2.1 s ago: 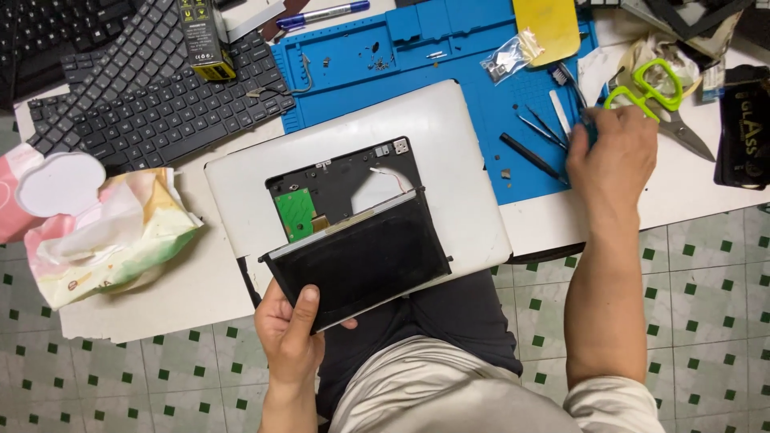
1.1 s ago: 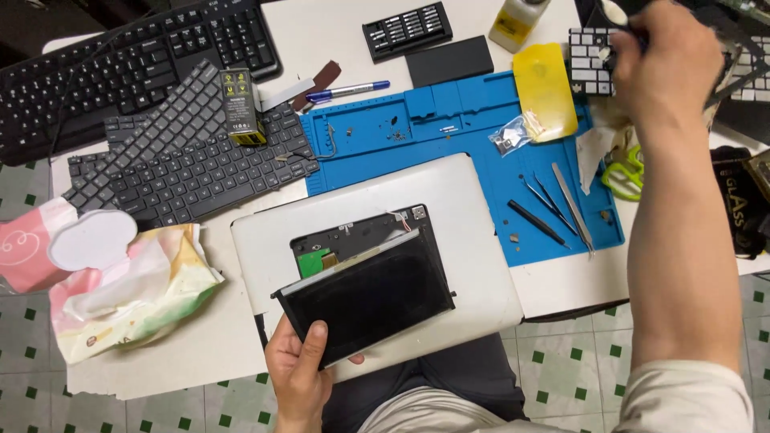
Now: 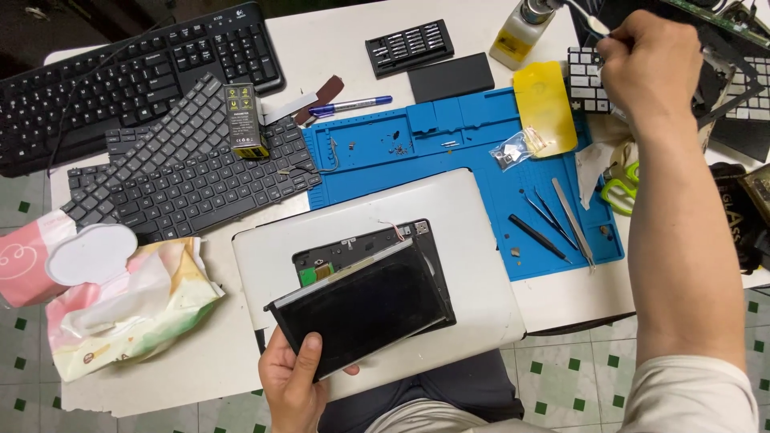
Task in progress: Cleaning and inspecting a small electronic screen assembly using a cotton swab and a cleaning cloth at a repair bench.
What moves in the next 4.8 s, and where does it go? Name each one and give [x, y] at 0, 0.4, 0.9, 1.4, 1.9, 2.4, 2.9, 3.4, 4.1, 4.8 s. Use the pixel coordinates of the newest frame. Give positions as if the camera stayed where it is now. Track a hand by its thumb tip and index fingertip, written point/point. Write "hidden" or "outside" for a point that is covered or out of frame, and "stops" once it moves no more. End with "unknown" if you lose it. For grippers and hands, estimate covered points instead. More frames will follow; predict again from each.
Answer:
black LCD screen panel: [361, 308] [362, 308] [368, 306] [364, 306] [370, 306] [377, 307] [379, 307] [381, 299] [383, 295] [392, 305]
toothbrush: [596, 24] [590, 24] [557, 102] [519, 194] [474, 302] [461, 312] [476, 323] [458, 353] [454, 365] [456, 339]
left hand: [316, 336]/[320, 318] [319, 337]/[323, 319] [321, 340]/[328, 317] [322, 347]/[330, 324] [330, 352]/[332, 319] [336, 354]/[336, 322] [338, 361]/[338, 325] [340, 356]/[342, 326] [340, 354]/[342, 324] [349, 361]/[349, 327]
right hand: [605, 41]/[612, 39] [600, 42]/[608, 38] [598, 43]/[600, 39] [593, 68]/[581, 66] [494, 319]/[505, 321] [490, 326]/[492, 338] [505, 337]/[501, 353] [481, 369]/[485, 369] [479, 372]/[483, 375] [487, 353]/[485, 366]

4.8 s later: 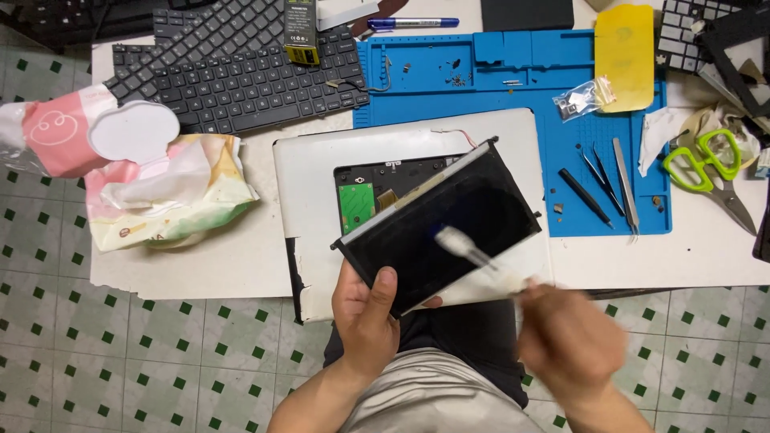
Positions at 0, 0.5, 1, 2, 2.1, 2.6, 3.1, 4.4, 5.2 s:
black LCD screen panel: [438, 226] [444, 236] [438, 241] [437, 232] [440, 224] [453, 225] [461, 229] [412, 194] [426, 211]
toothbrush: [496, 272] [502, 245] [527, 233] [543, 236] [483, 269] [488, 250] [472, 262] [457, 306] [481, 263]
left hand: [389, 271]/[388, 244] [393, 281]/[396, 249] [389, 283]/[393, 252] [391, 277]/[390, 247] [394, 274]/[392, 240] [415, 293]/[404, 233] [418, 302]/[413, 241] [376, 274]/[374, 226] [387, 284]/[384, 225]
right hand: [528, 289]/[521, 302] [530, 267]/[532, 281] [549, 258]/[555, 271] [561, 260]/[569, 262] [514, 292]/[513, 294] [505, 270]/[517, 274] [502, 284]/[502, 292] [484, 323]/[487, 314] [516, 279]/[510, 287]

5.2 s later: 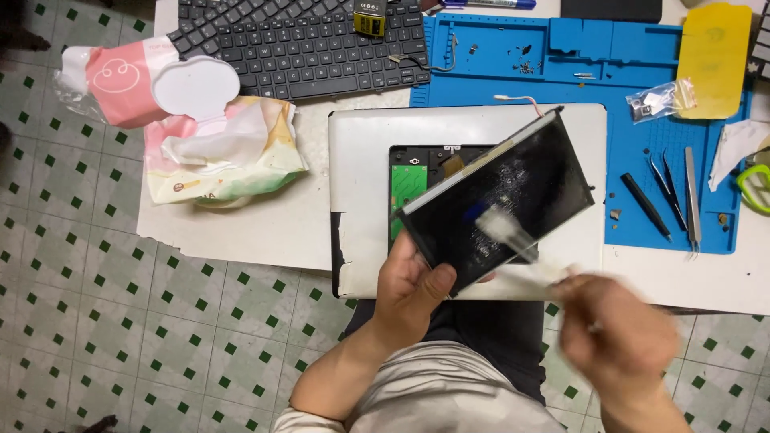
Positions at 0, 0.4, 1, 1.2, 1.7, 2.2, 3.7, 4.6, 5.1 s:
black LCD screen panel: [496, 200] [518, 238] [515, 250] [517, 245] [517, 231] [487, 195] [449, 193] [491, 192] [344, 174]
toothbrush: [539, 261] [526, 267] [528, 231] [523, 272] [518, 287] [532, 261] [658, 163] [623, 178] [623, 178]
white cleaning wipe: [734, 147] [734, 147] [734, 147] [734, 147] [734, 147] [734, 147] [734, 147] [701, 185] [676, 159]
left hand: [448, 270]/[445, 209] [446, 264]/[464, 207] [442, 289]/[468, 228] [442, 286]/[465, 222] [429, 239]/[451, 225] [418, 229]/[432, 194] [397, 238]/[398, 195] [426, 231]/[438, 195] [289, 239]/[275, 193]
right hand: [576, 282]/[568, 289] [571, 280]/[568, 289] [569, 243]/[572, 236] [573, 274]/[559, 270] [579, 295]/[554, 278] [568, 270]/[574, 293] [657, 195]/[665, 185] [736, 163]/[744, 175] [697, 123]/[697, 161]

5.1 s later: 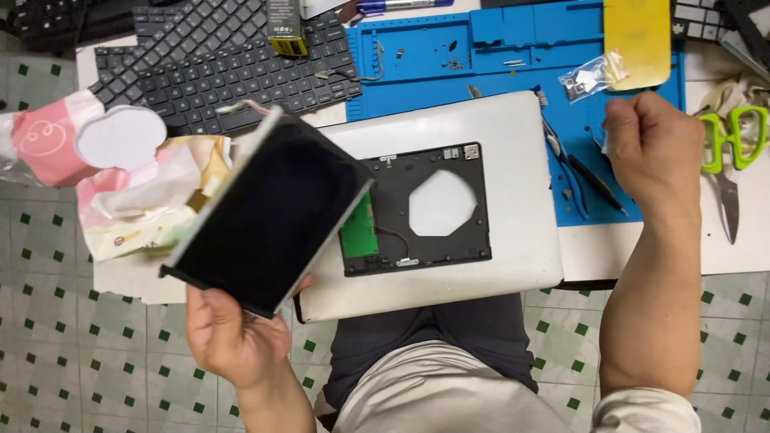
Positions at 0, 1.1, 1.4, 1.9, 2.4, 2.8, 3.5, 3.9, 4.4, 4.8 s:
black LCD screen panel: [269, 212] [391, 277] [389, 236] [408, 209] [456, 269] [464, 294] [458, 301] [461, 299] [461, 294] [472, 291]
white cleaning wipe: [605, 142] [482, 258] [487, 243] [496, 213] hidden hidden [536, 301] [482, 308] [493, 291] [472, 303]
black plastic casing with green circuit board: [409, 209] [394, 203] [377, 196] stops
left hand: [213, 291]/[203, 241] [334, 305]/[345, 276] [331, 260]/[335, 226] [346, 232]/[338, 203] [356, 249]/[449, 242] [385, 251]/[430, 247] [388, 282]/[421, 287] [404, 283]/[453, 275] [403, 275]/[441, 284] [410, 275]/[434, 299]
right hand: [619, 104]/[625, 141] [476, 269]/[479, 216] [439, 252]/[469, 184] [522, 206]/[484, 194] [557, 259]/[535, 254] [571, 267]/[535, 261] [558, 292]/[541, 291] [501, 313]/[509, 339] [498, 286]/[507, 307] [483, 327]/[498, 334]

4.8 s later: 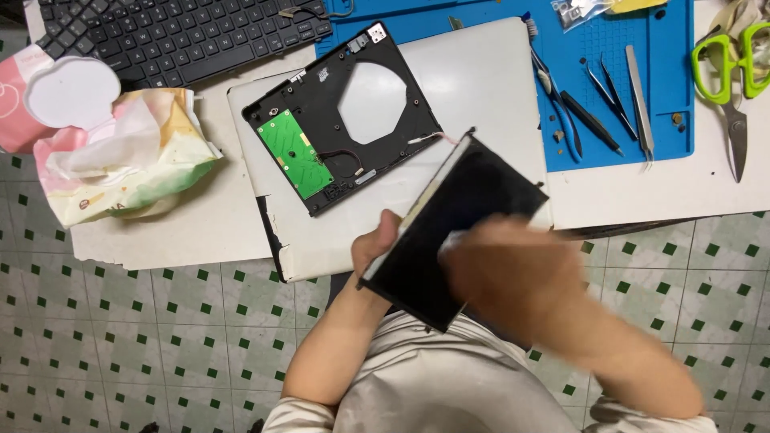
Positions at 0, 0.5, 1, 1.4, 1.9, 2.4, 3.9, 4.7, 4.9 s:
black LCD screen panel: [454, 230] [456, 226] [450, 224] [457, 220] [451, 224] [453, 215] [476, 193] [442, 208] [435, 219]
white cleaning wipe: [454, 242] [427, 258] [488, 161] [420, 225] [449, 198] [451, 203] hidden [447, 262] [500, 178]
left hand: [388, 216]/[414, 240] [396, 207]/[444, 214] [387, 199]/[493, 216] [389, 199]/[435, 213] [392, 204]/[449, 226] [384, 195]/[405, 226] [413, 168]/[419, 205] [378, 186]/[431, 177] [378, 195]/[416, 199]
right hand: [465, 265]/[482, 273] [434, 252]/[449, 287] [481, 166]/[489, 165] [444, 225]/[457, 249] [448, 194]/[457, 200] [464, 195]/[474, 207] [414, 241]/[423, 270] [458, 259]/[452, 277] [506, 174]/[509, 182]

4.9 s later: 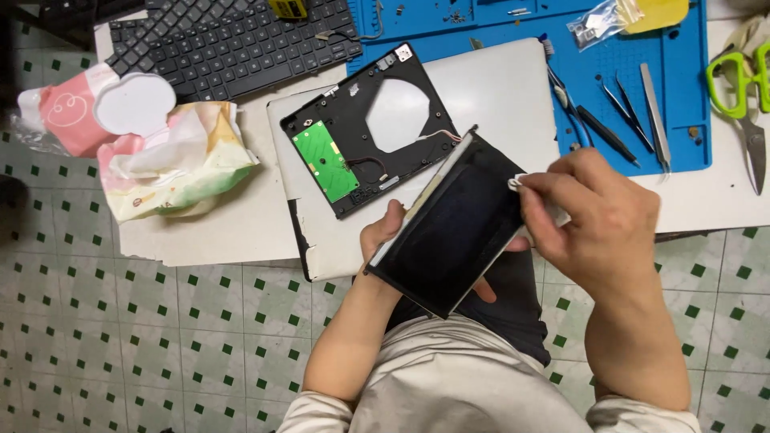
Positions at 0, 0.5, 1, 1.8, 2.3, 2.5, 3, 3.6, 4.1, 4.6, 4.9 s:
black LCD screen panel: [455, 224] [458, 219] [466, 217] [454, 225] [453, 228] [457, 228] [455, 225] [449, 226] [449, 226] [466, 219] [477, 216]
white cleaning wipe: [517, 182] [489, 224] [478, 235] [542, 191] [544, 192] [537, 198] [513, 222] [544, 214] [529, 196] [505, 241] [532, 214]
left hand: [401, 200]/[437, 205] [398, 205]/[443, 194] [404, 202]/[455, 201] [408, 189]/[455, 180] [377, 190]/[412, 182] [373, 190]/[408, 183] [369, 201]/[406, 195] [367, 212]/[406, 206] [389, 206]/[431, 202] [392, 205]/[437, 202] [416, 211]/[505, 197]
right hand: [524, 178]/[526, 185] [493, 227]/[501, 245] [475, 246]/[515, 282] [545, 188]/[551, 196] [547, 193]/[550, 198] [533, 201]/[537, 203] [510, 229]/[506, 229] [558, 198]/[568, 202] [532, 198]/[537, 202] [496, 252]/[501, 248] [530, 214]/[538, 224]

